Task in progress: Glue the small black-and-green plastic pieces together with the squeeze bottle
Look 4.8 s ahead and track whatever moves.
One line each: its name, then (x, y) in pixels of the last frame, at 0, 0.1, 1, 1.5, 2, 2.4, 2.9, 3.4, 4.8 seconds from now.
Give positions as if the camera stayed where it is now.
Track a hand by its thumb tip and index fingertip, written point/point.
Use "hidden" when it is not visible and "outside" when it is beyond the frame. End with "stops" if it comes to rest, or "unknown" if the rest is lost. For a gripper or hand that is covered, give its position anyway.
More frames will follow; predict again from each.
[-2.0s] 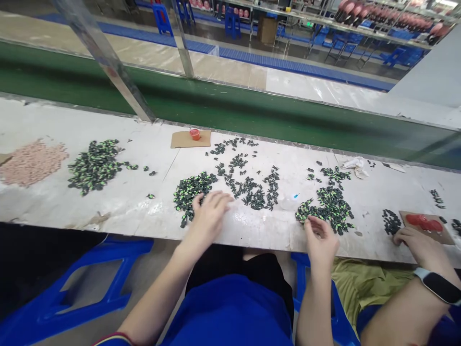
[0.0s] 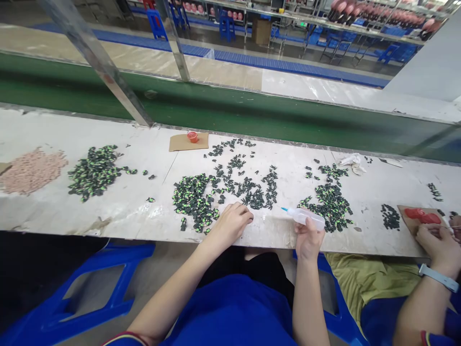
translucent squeeze glue bottle with blue tip: (305, 217) (303, 219) (278, 220) (278, 220) (278, 220) (278, 220) (298, 213) (292, 207) (289, 203)
right hand: (306, 216)/(301, 215) (304, 217)/(299, 217) (276, 216)/(275, 222) (274, 215)/(274, 223) (276, 215)/(274, 221) (274, 215)/(273, 222) (292, 213)/(298, 212) (283, 211)/(301, 205) (259, 221)/(254, 221)

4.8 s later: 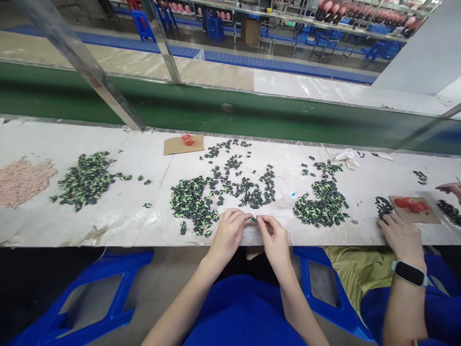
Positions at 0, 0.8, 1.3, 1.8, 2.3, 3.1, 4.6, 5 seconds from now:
translucent squeeze glue bottle with blue tip: (287, 200) (287, 200) (287, 200) (287, 200) (291, 203) (280, 219) (277, 217) (295, 211)
small black-and-green plastic piece: (253, 219) (258, 223) (261, 227) hidden hidden hidden hidden hidden
small black-and-green plastic piece: hidden hidden hidden (240, 220) (242, 219) (254, 220) stops
left hand: (245, 219)/(254, 217) (249, 221)/(257, 224) (254, 226)/(263, 228) (235, 212)/(238, 205) (241, 218)/(242, 219) (248, 222)/(252, 218) stops
right hand: (259, 219)/(254, 220) (258, 226)/(260, 221) (261, 230)/(262, 224) (309, 207)/(316, 203) (282, 204)/(291, 201) (276, 214)/(276, 219) (275, 212)/(275, 221) (292, 206)/(292, 210)

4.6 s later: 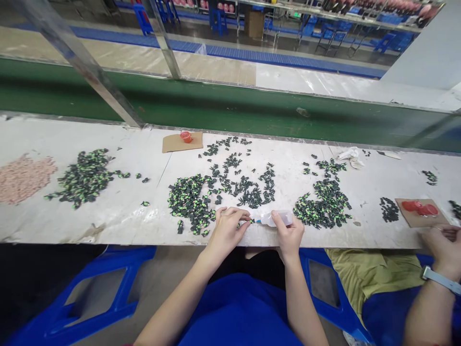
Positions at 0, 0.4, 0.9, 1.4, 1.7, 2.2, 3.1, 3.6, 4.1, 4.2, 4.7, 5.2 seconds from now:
translucent squeeze glue bottle with blue tip: (276, 218) (295, 213) (287, 199) stops
small black-and-green plastic piece: (252, 220) (252, 221) (249, 219) (245, 220) (241, 217) (242, 216) (248, 216) (249, 219) (251, 221) (252, 221) (255, 229) (260, 232)
small black plastic piece: hidden hidden hidden hidden (255, 207) (257, 209) (254, 218) (251, 219) (253, 220) (254, 221) (258, 228) (262, 231)
left hand: (247, 222)/(250, 219) (246, 222)/(250, 219) (247, 222)/(248, 220) (240, 218)/(245, 220) (233, 216)/(240, 218) (235, 216)/(240, 218) (241, 216)/(246, 215) (242, 218)/(249, 219) (244, 218)/(252, 221) (244, 218)/(253, 221) (247, 224)/(256, 228) (251, 227)/(259, 224)
right hand: (274, 212)/(274, 221) (291, 207)/(292, 211) (277, 198)/(293, 193) (271, 204)/(274, 204) (256, 205)/(255, 206) (258, 209)/(256, 212) (255, 217)/(255, 215) (251, 219)/(251, 218) (255, 224)/(255, 221) (255, 226)/(254, 224) (256, 230)/(262, 224) (266, 230)/(264, 227)

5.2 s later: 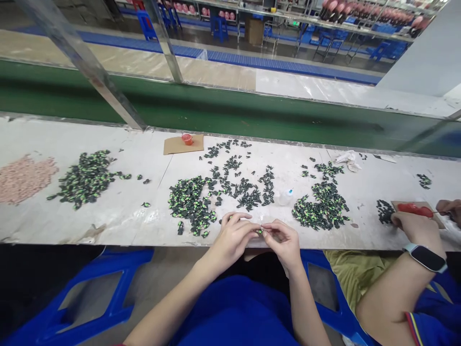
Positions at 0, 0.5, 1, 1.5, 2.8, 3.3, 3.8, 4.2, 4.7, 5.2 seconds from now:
translucent squeeze glue bottle with blue tip: (284, 198) (284, 198) (281, 200) (288, 219) (268, 213) (269, 213) (268, 214) (284, 212) (291, 201) (289, 201)
left hand: (250, 228)/(259, 225) (234, 217)/(239, 219) (238, 217)/(246, 218) (238, 217)/(247, 219) (243, 215)/(245, 211) (242, 216)/(245, 211) (243, 216)/(244, 211) (242, 216)/(245, 211) (243, 215)/(248, 216) (233, 210)/(239, 209)
right hand: (265, 231)/(263, 228) (283, 207)/(295, 197) (276, 204)/(282, 199) (289, 217)/(283, 214) (272, 208)/(269, 217) (273, 208)/(269, 218) (272, 208)/(270, 221) (287, 209)/(285, 215) (282, 201)/(303, 201) (253, 206)/(251, 206)

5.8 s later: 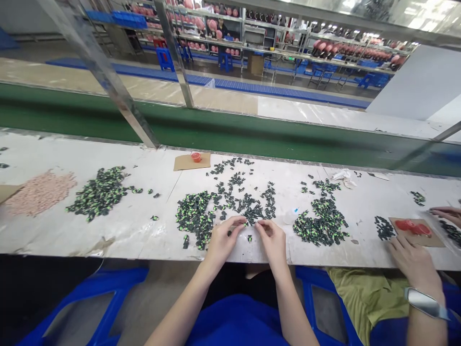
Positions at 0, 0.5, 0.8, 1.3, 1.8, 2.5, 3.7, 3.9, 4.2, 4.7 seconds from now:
translucent squeeze glue bottle with blue tip: (290, 216) (290, 216) (290, 216) (290, 216) (290, 216) (285, 227) (270, 230) stops
small black-and-green plastic piece: (246, 223) (249, 224) (253, 230) (257, 237) hidden hidden hidden hidden hidden hidden
small black plastic piece: (256, 223) (251, 225) (255, 230) (259, 237) hidden hidden hidden hidden hidden hidden
left hand: (242, 225)/(247, 221) (244, 225)/(249, 220) (246, 227)/(250, 220) (255, 236)/(256, 223) (251, 242)/(248, 235) (242, 235)/(249, 228) stops
right hand: (256, 223)/(255, 225) (251, 229)/(252, 230) (253, 231)/(259, 227) (257, 240)/(266, 235) (302, 227)/(307, 223) (280, 226)/(281, 225) (270, 224)/(269, 232) (270, 224)/(270, 233) (271, 224)/(271, 234) (272, 225)/(273, 235)

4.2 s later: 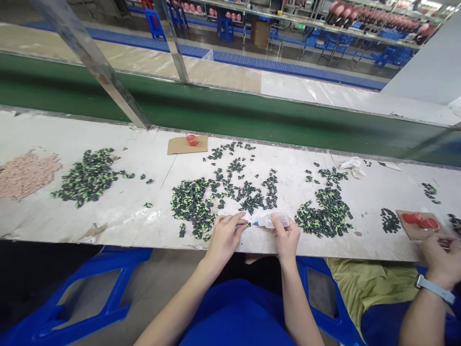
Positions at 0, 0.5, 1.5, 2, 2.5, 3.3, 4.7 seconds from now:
translucent squeeze glue bottle with blue tip: (273, 222) (273, 222) (280, 207) stops
small black-and-green plastic piece: (249, 224) (249, 224) (236, 219) (224, 214) (237, 216) (247, 230) hidden
small black plastic piece: hidden hidden hidden (242, 210) (241, 216) (250, 229) hidden
left hand: (242, 224)/(247, 216) (242, 224)/(247, 216) (230, 219)/(235, 219) (221, 215)/(226, 212) (231, 217)/(238, 215) (239, 225)/(249, 229) (228, 224)/(232, 220)
right hand: (273, 215)/(273, 225) (275, 216)/(275, 226) (261, 215)/(259, 211) (243, 207)/(239, 211) (244, 218)/(238, 214) (251, 230)/(254, 217) (291, 220)/(296, 213)

